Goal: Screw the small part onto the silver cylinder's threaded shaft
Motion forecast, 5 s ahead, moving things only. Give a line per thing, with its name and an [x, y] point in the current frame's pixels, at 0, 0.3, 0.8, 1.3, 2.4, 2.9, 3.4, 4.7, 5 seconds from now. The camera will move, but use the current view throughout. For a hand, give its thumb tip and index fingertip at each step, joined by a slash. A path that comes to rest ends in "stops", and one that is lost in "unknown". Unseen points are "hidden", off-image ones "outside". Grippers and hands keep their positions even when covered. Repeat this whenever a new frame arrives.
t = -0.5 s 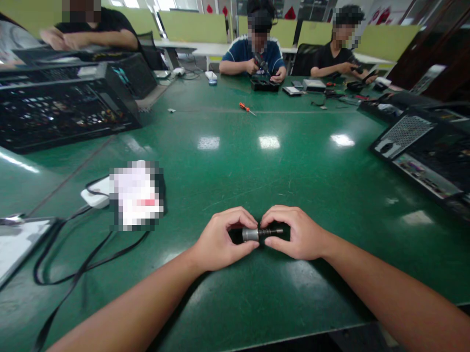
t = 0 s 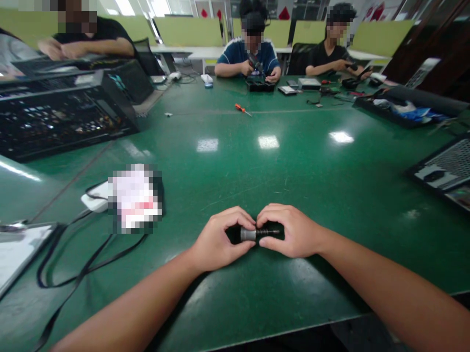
silver cylinder with threaded shaft: [251, 235] [251, 239] [254, 262] [256, 266] [247, 262] [235, 245] [222, 148] [240, 154] [244, 154]
small black coil spring: [264, 233] [265, 235] [270, 259] [273, 263] [283, 256] [296, 236] [281, 144] [251, 153] [253, 154]
left hand: [255, 242]/[253, 235] [258, 249]/[253, 237] [257, 274]/[253, 263] [258, 278]/[256, 269] [252, 274]/[248, 263] [236, 254]/[230, 245] [227, 144]/[224, 147] [244, 153]/[241, 150] [249, 163]/[243, 152]
right hand: [261, 245]/[259, 234] [259, 240]/[260, 234] [273, 273]/[268, 264] [272, 273]/[273, 268] [284, 264]/[285, 261] [294, 243]/[294, 241] [275, 143]/[276, 143] [248, 152]/[253, 150] [246, 148]/[251, 153]

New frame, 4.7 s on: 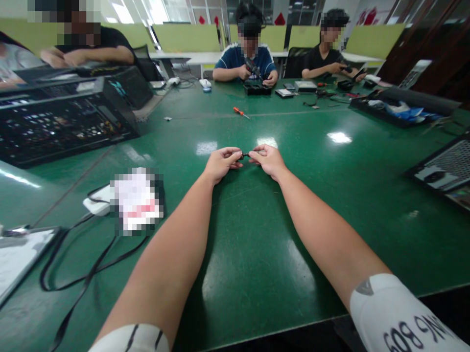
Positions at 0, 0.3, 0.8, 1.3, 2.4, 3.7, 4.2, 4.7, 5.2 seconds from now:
silver cylinder with threaded shaft: [239, 155] [243, 155] [249, 198] [251, 243] [256, 250] [252, 250] [252, 250] [252, 251] [242, 234]
small black coil spring: [250, 154] [252, 155] [260, 196] [264, 238] [274, 246] [280, 243] [285, 241] [287, 239] [295, 224]
left hand: [244, 154]/[240, 152] [248, 164]/[242, 153] [255, 211]/[243, 197] [250, 251]/[245, 243] [257, 260]/[251, 253] [256, 260]/[248, 252] [255, 260]/[247, 254] [255, 260]/[247, 253] [247, 247]/[236, 238]
right hand: [248, 153]/[252, 151] [245, 150]/[250, 154] [268, 171]/[265, 168] [276, 246]/[268, 233] [273, 254]/[273, 250] [280, 250]/[282, 247] [286, 249]/[285, 246] [287, 248]/[287, 245] [294, 233]/[296, 231]

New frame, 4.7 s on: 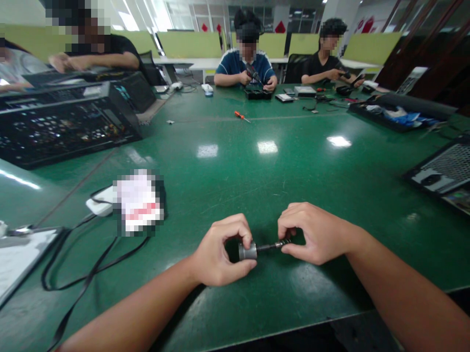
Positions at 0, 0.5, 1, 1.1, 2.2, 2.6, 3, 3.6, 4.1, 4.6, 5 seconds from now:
silver cylinder with threaded shaft: [251, 251] [242, 235] [232, 155] [231, 151] [248, 155] [249, 165] [254, 255] stops
small black coil spring: [286, 241] [294, 226] [275, 156] [273, 146] [255, 156] [257, 161] [269, 252] [267, 254] [269, 255] [269, 253] [272, 252]
left hand: [255, 261]/[247, 253] [247, 248]/[236, 239] [236, 155]/[229, 152] [234, 148]/[230, 147] [252, 160]/[249, 150] [255, 169]/[246, 165] [259, 267]/[247, 257] [256, 267]/[249, 265] [258, 268]/[250, 266] [255, 265]/[249, 264] [253, 264]/[247, 263]
right hand: [286, 249]/[286, 246] [293, 235]/[295, 233] [270, 155]/[273, 155] [269, 145]/[271, 146] [251, 150]/[257, 151] [276, 140]/[271, 149] [279, 237]/[276, 229] [270, 268]/[267, 257] [268, 265]/[268, 259] [272, 261]/[272, 256] [274, 260]/[274, 255]

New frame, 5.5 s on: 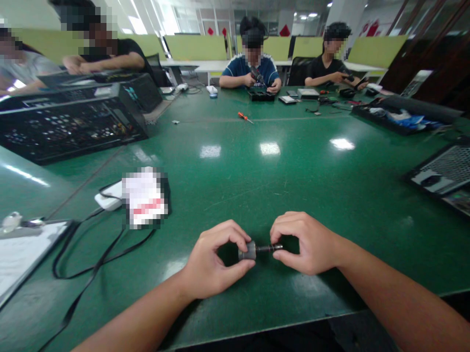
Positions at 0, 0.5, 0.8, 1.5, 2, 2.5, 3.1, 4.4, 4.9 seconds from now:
silver cylinder with threaded shaft: [250, 250] [248, 248] [246, 247] [236, 242] [239, 165] [246, 156] [247, 158] [256, 244] [255, 246]
small black coil spring: [276, 247] [279, 245] [279, 245] [282, 240] [272, 166] [266, 156] [266, 157] [268, 244] [268, 245]
left hand: [252, 259]/[246, 257] [249, 258]/[242, 254] [248, 256]/[240, 252] [238, 253]/[229, 248] [246, 163]/[235, 161] [251, 159]/[243, 154] [251, 163]/[247, 156] [255, 257]/[255, 249] [256, 258]/[251, 250]
right hand: [276, 255]/[277, 251] [278, 254]/[280, 249] [279, 254]/[281, 250] [282, 249]/[282, 245] [269, 170]/[270, 167] [264, 161]/[265, 157] [264, 161]/[264, 156] [272, 230]/[271, 226] [277, 237]/[274, 239]

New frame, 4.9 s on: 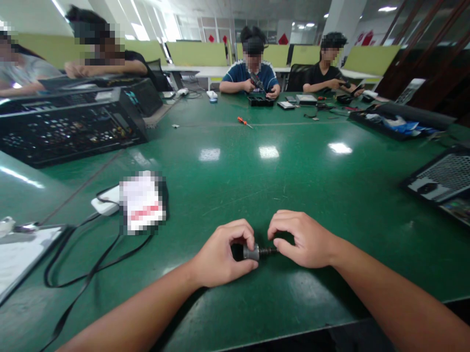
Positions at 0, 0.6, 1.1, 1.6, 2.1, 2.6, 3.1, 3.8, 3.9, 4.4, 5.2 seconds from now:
silver cylinder with threaded shaft: [254, 252] [256, 258] [256, 257] [256, 258] [255, 257] [254, 256] [254, 256] [254, 255] [254, 255] [252, 253] [224, 166]
small black coil spring: [267, 251] [270, 256] [272, 255] [274, 254] [276, 253] [278, 252] [279, 252] [284, 249] [284, 249] [286, 246] [282, 166]
left hand: [255, 265]/[250, 257] [257, 269]/[253, 261] [257, 268]/[252, 260] [257, 268]/[252, 261] [256, 267]/[252, 260] [255, 266]/[250, 259] [256, 266]/[251, 260] [256, 265]/[250, 259] [256, 264]/[250, 258] [254, 262]/[249, 257] [232, 167]/[219, 164]
right hand: [276, 243]/[273, 245] [269, 264]/[267, 259] [273, 262]/[272, 258] [275, 261]/[275, 258] [277, 259]/[276, 257] [278, 258]/[278, 255] [281, 259]/[281, 256] [285, 256]/[284, 254] [285, 255]/[285, 253] [287, 254]/[287, 251] [276, 168]/[277, 166]

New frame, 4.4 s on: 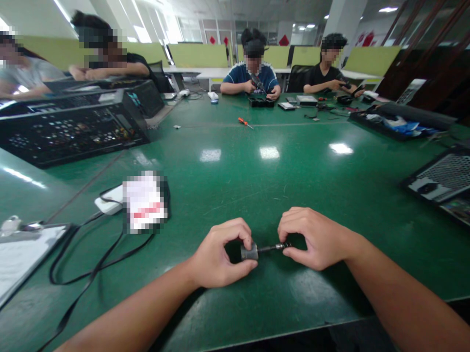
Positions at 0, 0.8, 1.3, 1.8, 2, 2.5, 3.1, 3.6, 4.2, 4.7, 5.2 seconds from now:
silver cylinder with threaded shaft: [253, 251] [225, 166] [241, 158] [243, 161] [244, 159] [246, 161] [245, 164] [253, 244] [253, 253] [252, 255] [255, 258]
small black coil spring: [286, 245] [282, 166] [265, 156] [265, 159] [263, 159] [260, 161] [255, 163] [265, 244] [267, 252] [266, 253] [268, 255]
left hand: [255, 261]/[249, 256] [233, 167]/[220, 164] [245, 166]/[235, 159] [246, 168]/[236, 161] [247, 168]/[238, 160] [249, 169]/[241, 161] [250, 171]/[240, 164] [252, 259]/[238, 249] [253, 264]/[255, 247] [251, 265]/[251, 257] [252, 268]/[254, 260]
right hand: [287, 253]/[287, 250] [276, 168]/[277, 166] [262, 161]/[262, 156] [261, 164]/[262, 158] [260, 164]/[262, 159] [258, 164]/[259, 159] [262, 161]/[266, 155] [269, 224]/[265, 224] [263, 263]/[263, 260] [268, 267]/[259, 258] [266, 263]/[262, 260]

